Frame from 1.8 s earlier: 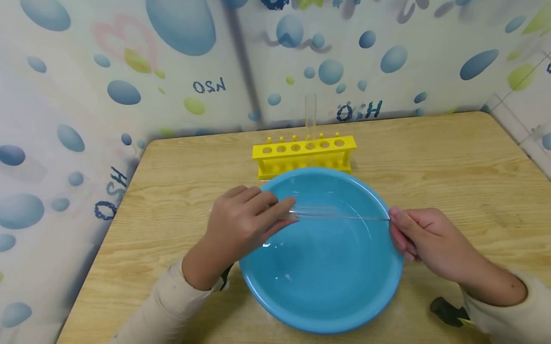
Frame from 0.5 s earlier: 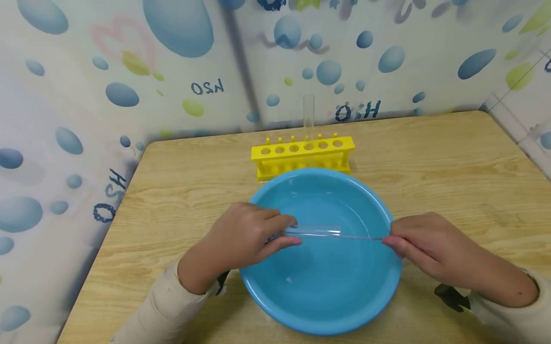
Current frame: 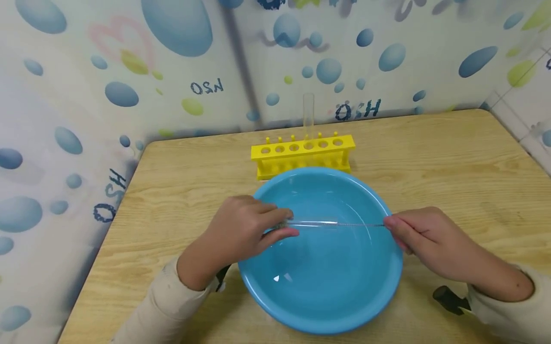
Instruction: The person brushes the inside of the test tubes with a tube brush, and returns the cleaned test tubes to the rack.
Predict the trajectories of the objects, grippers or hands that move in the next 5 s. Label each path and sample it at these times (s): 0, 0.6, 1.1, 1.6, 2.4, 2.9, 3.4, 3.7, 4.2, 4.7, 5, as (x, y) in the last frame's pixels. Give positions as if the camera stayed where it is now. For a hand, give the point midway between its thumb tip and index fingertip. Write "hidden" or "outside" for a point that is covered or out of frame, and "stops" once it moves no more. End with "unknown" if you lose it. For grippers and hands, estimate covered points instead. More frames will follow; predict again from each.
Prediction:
clear glass test tube: (293, 225) (291, 222) (294, 226) (300, 230) (303, 225) (305, 228) (306, 221) (306, 226) (304, 217) (301, 217) (299, 213)
wire-handled tube brush: (334, 225) (334, 223) (337, 227) (339, 235) (344, 224) (347, 226) (348, 219) (350, 225) (351, 215) (352, 215) (352, 209)
right hand: (391, 236) (391, 233) (396, 236) (398, 236) (410, 229) (417, 230) (422, 223) (423, 227) (429, 221) (434, 217) (439, 214)

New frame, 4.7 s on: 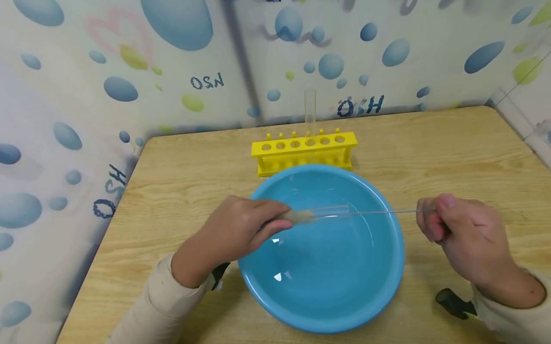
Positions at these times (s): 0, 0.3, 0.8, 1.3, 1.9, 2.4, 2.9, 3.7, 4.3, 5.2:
clear glass test tube: (302, 216) (301, 212) (299, 213) (298, 212) (292, 216) (294, 207) (289, 209) (281, 205) (270, 202) (266, 206)
wire-handled tube brush: (355, 214) (355, 208) (358, 206) (361, 206) (364, 203) (371, 197) (379, 197) (379, 190) (360, 188) (364, 188)
left hand: (284, 223) (285, 218) (278, 224) (281, 221) (269, 226) (268, 217) (265, 218) (262, 215) (252, 208) (251, 215)
right hand: (438, 217) (444, 214) (448, 209) (458, 203) (476, 193) (483, 188) (488, 188) (474, 181) (439, 185) (445, 181)

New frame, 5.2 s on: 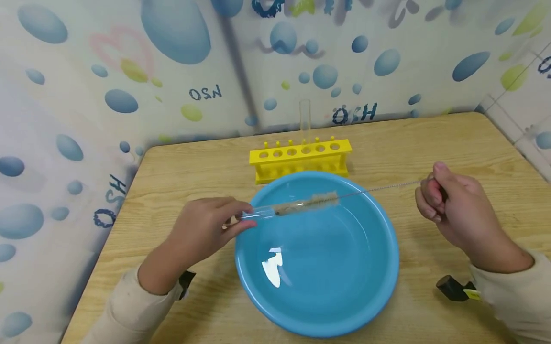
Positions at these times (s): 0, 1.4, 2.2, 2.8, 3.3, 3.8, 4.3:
clear glass test tube: (263, 212) (244, 229) (248, 116) (285, 100) (290, 116) (285, 129) (291, 134)
wire-handled tube brush: (358, 193) (365, 196) (346, 224) (339, 226) (340, 225) (338, 227) (335, 228)
left hand: (249, 221) (227, 233) (242, 145) (286, 123) (292, 135) (289, 143) (288, 148)
right hand: (435, 185) (445, 181) (397, 202) (387, 207) (387, 209) stops

